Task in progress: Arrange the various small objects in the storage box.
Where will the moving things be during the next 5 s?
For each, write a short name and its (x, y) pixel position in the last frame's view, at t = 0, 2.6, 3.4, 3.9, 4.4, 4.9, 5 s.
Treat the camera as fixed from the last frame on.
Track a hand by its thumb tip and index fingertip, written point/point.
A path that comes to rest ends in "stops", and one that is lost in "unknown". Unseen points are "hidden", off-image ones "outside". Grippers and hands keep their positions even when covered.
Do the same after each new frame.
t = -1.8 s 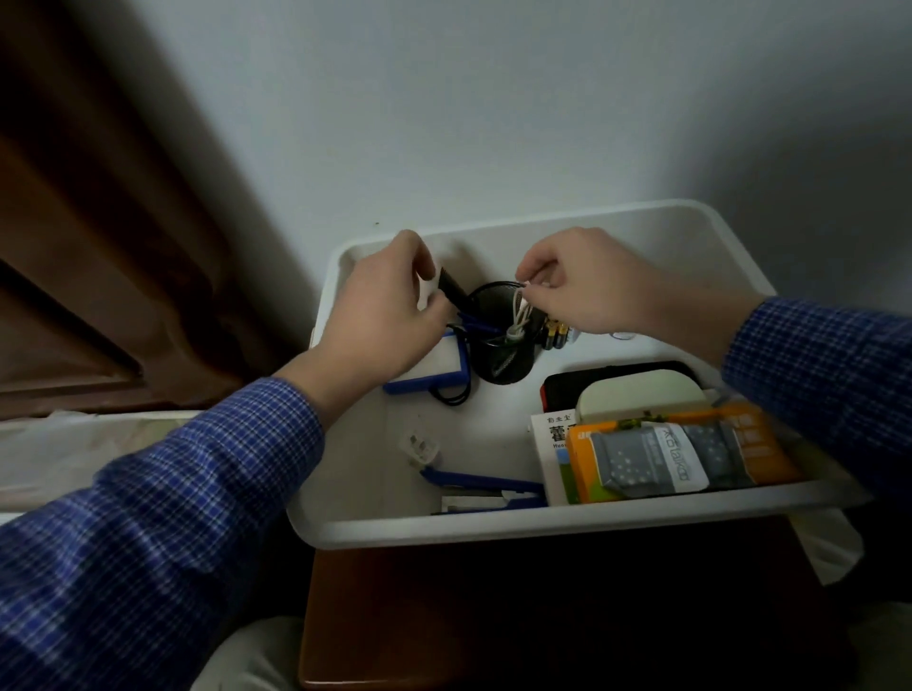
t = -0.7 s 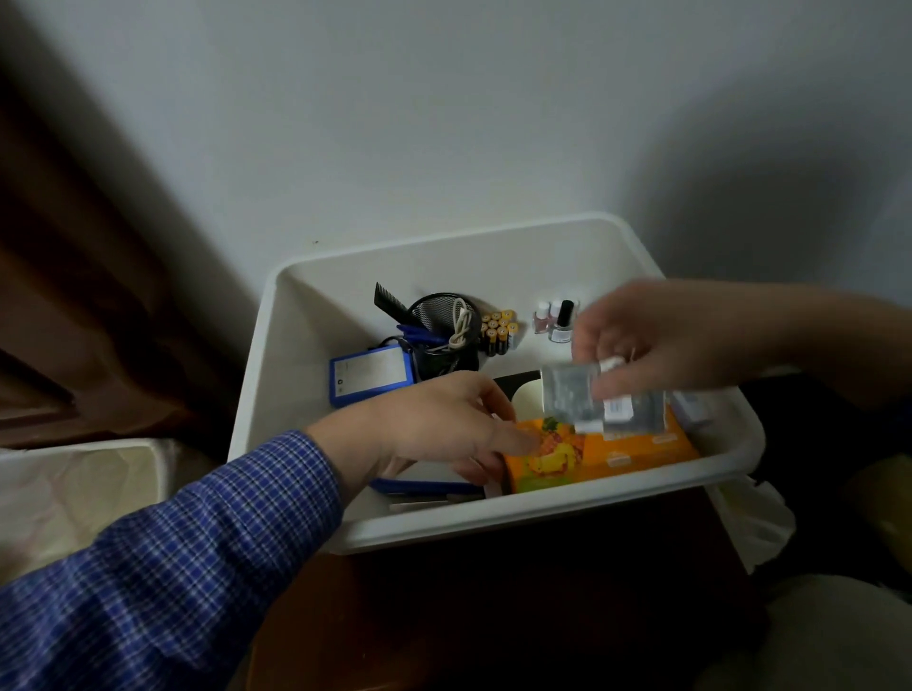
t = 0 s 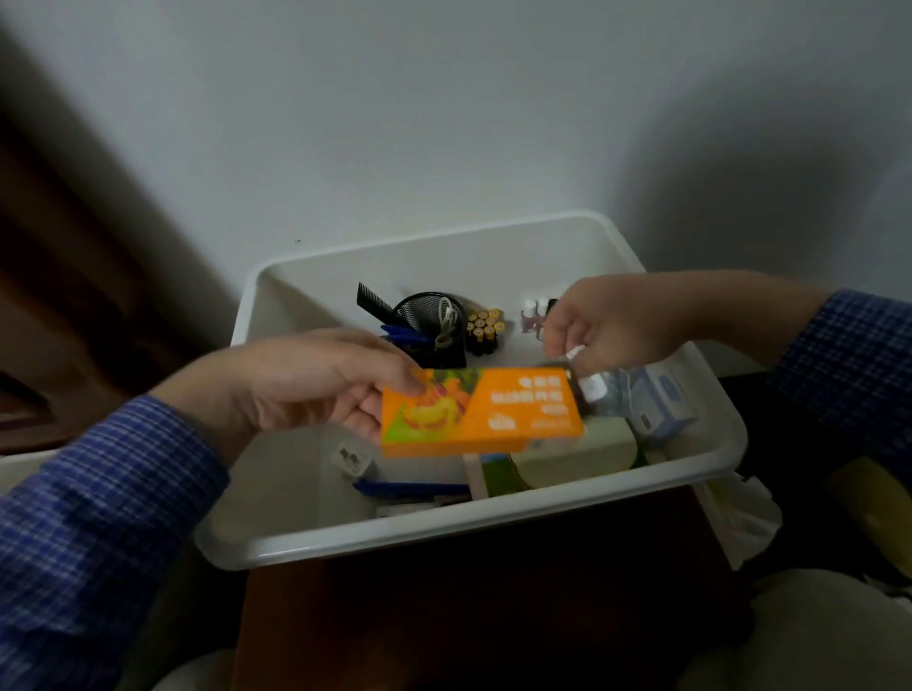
orange pineapple-print box: (482, 410) (332, 358) (375, 422) (531, 331) (501, 362) (495, 375) (499, 373)
white and green medicine box: (496, 476) (496, 476) (496, 476) (496, 476) (499, 454) (471, 455) (469, 458)
blue stapler: (413, 494) (530, 379) (566, 375) (594, 372) stops
gray sachet with white label: (589, 389) (578, 437) stops
gray sachet with white label: (617, 392) (621, 428) stops
left hand: (421, 398)/(440, 410) (258, 326)/(303, 338) (300, 396)/(337, 402) (411, 375)/(425, 412) (491, 461)/(489, 464) (437, 464)/(442, 460) (428, 468)/(434, 460)
right hand: (564, 375)/(552, 370) (550, 375)/(514, 384) (424, 416)/(399, 385) (574, 337)/(533, 326) (528, 382)/(536, 368) (516, 389)/(503, 380) (520, 387)/(504, 377)

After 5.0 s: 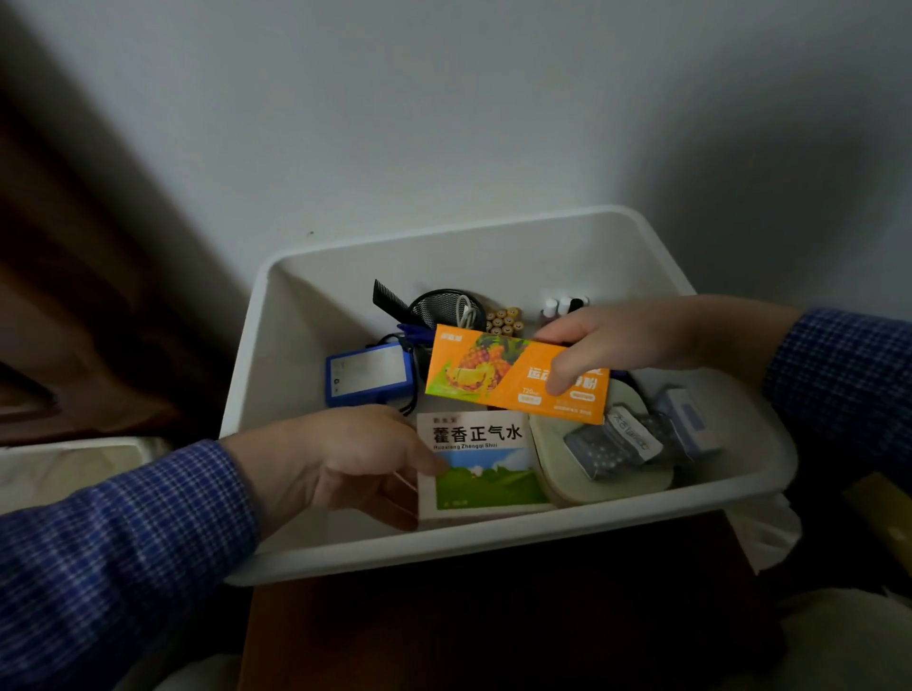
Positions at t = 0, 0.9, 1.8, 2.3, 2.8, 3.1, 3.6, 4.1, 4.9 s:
orange pineapple-print box: (517, 375) (529, 375) (528, 380) (531, 378) (528, 378) (529, 377) (416, 467) (407, 490) (407, 509)
white and green medicine box: (487, 464) (364, 447) (401, 499) stops
left hand: (443, 474)/(448, 465) (307, 452)/(330, 404) (363, 453)/(365, 430) (398, 424)/(382, 430) (381, 426)/(365, 425) (381, 473)/(369, 413) (355, 373)/(370, 376) (362, 491)/(366, 472) (366, 507)/(382, 472)
right hand: (543, 391)/(524, 379) (554, 395)/(537, 384) (560, 402)/(533, 384) (560, 395)/(531, 378) (563, 395)/(531, 384) (564, 391)/(534, 381) (435, 462)/(422, 442) (435, 478)/(457, 472) (465, 473)/(425, 456)

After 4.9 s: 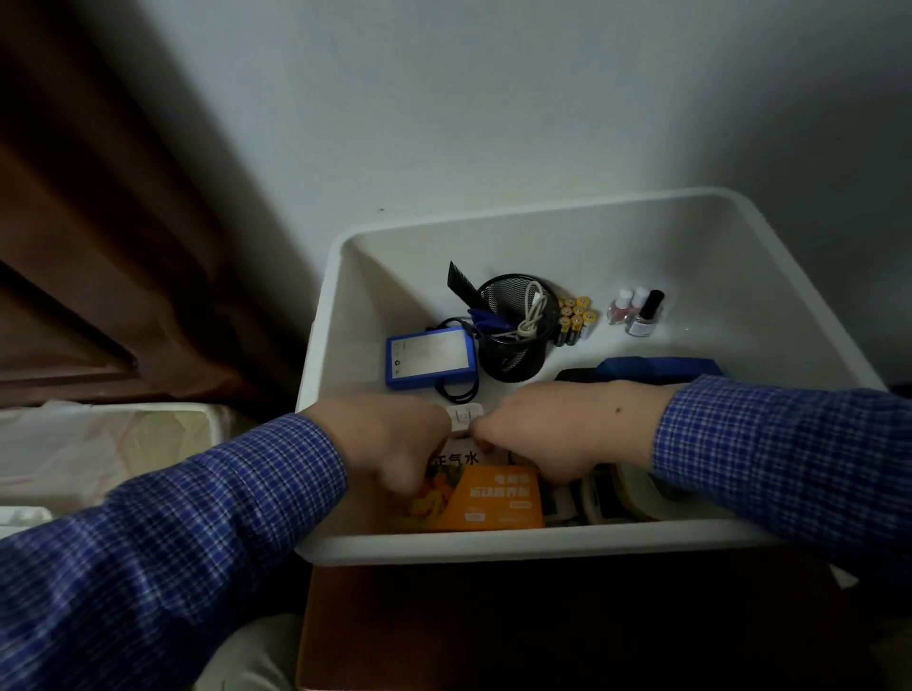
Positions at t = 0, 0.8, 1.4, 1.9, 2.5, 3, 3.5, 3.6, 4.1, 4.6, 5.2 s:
white and green medicine box: (487, 470) (497, 467) (542, 510) stops
blue stapler: (648, 370) (648, 370) (628, 381) (621, 382) (618, 374) (619, 374) (628, 369) (627, 365) (616, 323) (453, 403) (457, 453)
left hand: (427, 493)/(441, 459) (432, 496)/(448, 456) (483, 473)/(482, 475) (478, 468)/(464, 490) (519, 371)/(534, 385) (525, 386)/(534, 398) (636, 439)/(604, 444) (633, 439)/(609, 446) (568, 363)/(559, 361) (434, 414)/(426, 397) (431, 461)/(410, 448)
right hand: (527, 467)/(485, 446) (519, 447)/(506, 438) (689, 411)/(659, 380) (677, 393)/(672, 390) (643, 373)/(634, 370) (644, 375)/(627, 371) (631, 371)/(631, 366) (637, 368)/(631, 356) (638, 322)/(619, 301) (453, 402)/(444, 385) (522, 443)/(498, 443)

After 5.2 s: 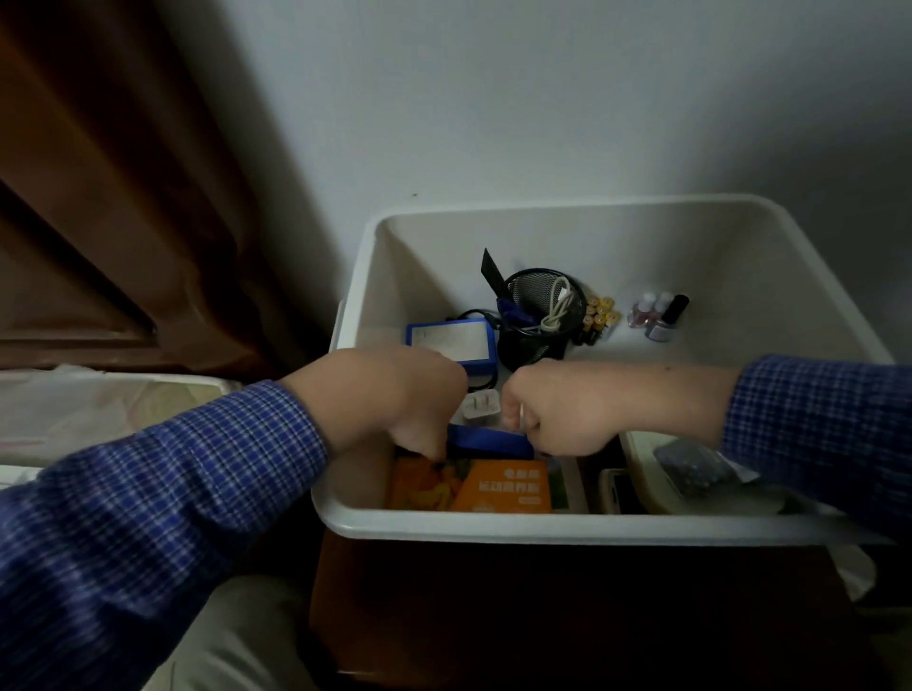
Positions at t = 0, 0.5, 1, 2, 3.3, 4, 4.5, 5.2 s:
blue stapler: (477, 442) (486, 442) (486, 441) (497, 443) (489, 442) stops
white plug charger: (480, 405) (487, 404) (535, 399) (552, 436) hidden (558, 444) stops
gray sachet with white label: (701, 464) (701, 464) (701, 464) (701, 464) (716, 455) (588, 399) (445, 494) (456, 485)
gray sachet with white label: (766, 457) (766, 457) (766, 457) hidden (758, 448) (693, 392) (510, 492) (506, 485)
left hand: (451, 448)/(431, 434) (448, 451)/(450, 448) (447, 442)/(452, 441) (479, 476)/(466, 451) (717, 468)/(683, 418) (573, 401)/(574, 388) (461, 458)/(468, 460) (603, 408)/(610, 399)
right hand: (540, 436)/(515, 436) (499, 414)/(483, 396) (540, 396)/(567, 398) (558, 441)/(545, 419) (766, 479)/(752, 422) (698, 382)/(693, 378) (508, 472)/(501, 464) (813, 448)/(776, 391)

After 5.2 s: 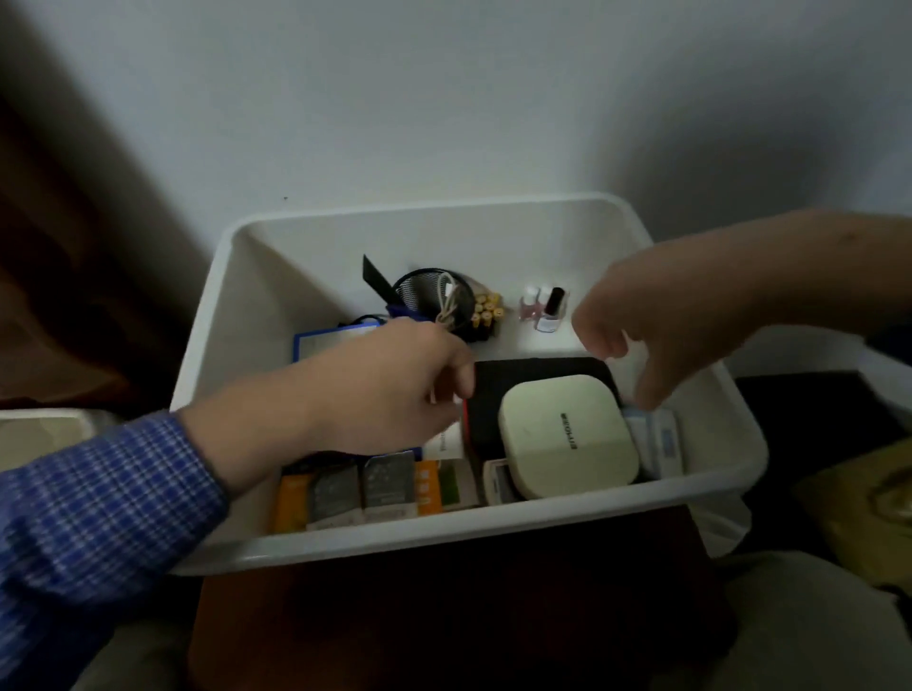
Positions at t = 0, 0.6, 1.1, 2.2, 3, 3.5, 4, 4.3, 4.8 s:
small light blue and white box: (656, 443) (645, 412) (634, 430) (399, 372) (378, 384) (436, 352) (430, 365) (425, 353) (417, 371)
pale green rounded square case: (567, 435) (567, 435) (567, 435) (567, 435) (567, 435) (567, 435) (556, 437) (561, 434) (527, 378)
left hand: (463, 404)/(471, 395) (547, 436)/(538, 389) (549, 438)/(539, 376) (324, 447)/(325, 439) (384, 385)/(381, 365) (427, 384)/(430, 330) (427, 355)/(422, 324) (417, 350)/(414, 325) (408, 354)/(426, 338)
right hand: (638, 423)/(614, 374) (647, 398)/(622, 418) (620, 432)/(617, 405) (397, 361)/(433, 359) (405, 362)/(384, 348) (478, 364)/(465, 350) (553, 473)/(509, 393) (553, 440)/(545, 406) (519, 352)/(501, 356)

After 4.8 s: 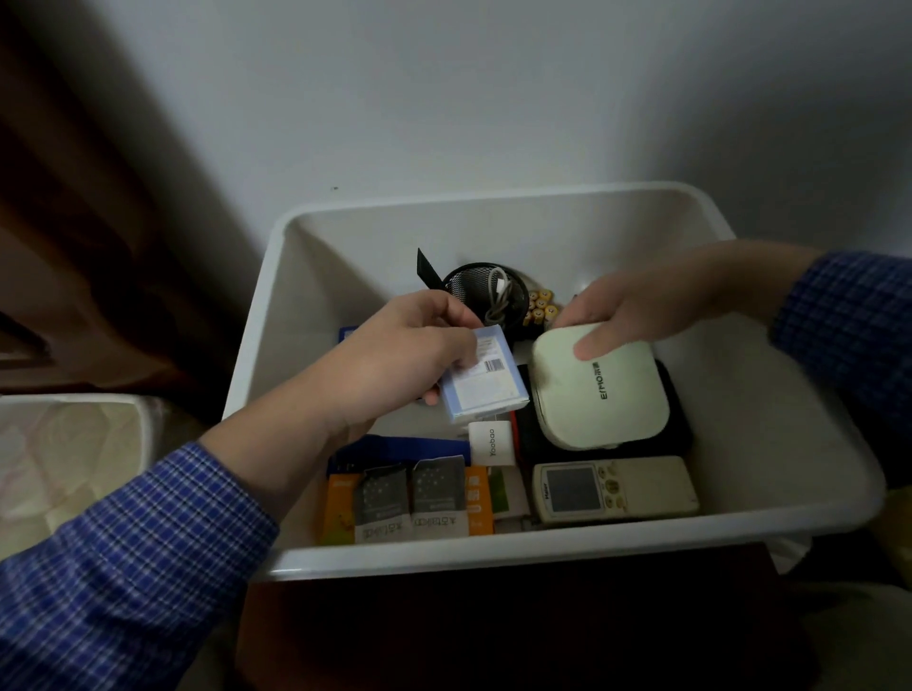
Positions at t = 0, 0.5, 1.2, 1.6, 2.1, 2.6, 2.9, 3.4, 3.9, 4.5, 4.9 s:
small light blue and white box: (482, 373) (461, 349) (408, 291) (285, 397) (306, 358) (268, 323) (326, 313) (359, 335) (373, 338) (521, 356) (661, 298)
pale green rounded square case: (600, 385) (574, 399) (574, 399) (574, 399) (574, 399) (574, 399) (574, 399) (574, 399) (574, 399) (574, 399) (624, 394)
cream remote control: (614, 489) (610, 501) (559, 470) (446, 358) (435, 314) (418, 342) (402, 400) (397, 411) (414, 412) (414, 412) hidden
left hand: (469, 354)/(488, 336) (454, 331)/(471, 326) (394, 286)/(438, 259) (307, 312)/(344, 338) (385, 248)/(381, 299) (303, 205)/(296, 264) (342, 238)/(335, 263) (368, 266)/(356, 296) (366, 265)/(371, 298) (495, 315)/(481, 326) (599, 395)/(559, 347)
right hand: (582, 353)/(561, 357) (575, 510)/(520, 497) (543, 493)/(493, 456) (418, 349)/(408, 277) (430, 353)/(441, 265) (457, 385)/(429, 329) (427, 415)/(402, 375) (423, 407)/(433, 410) (444, 391)/(430, 402) (529, 331)/(520, 324) (653, 250)/(625, 274)

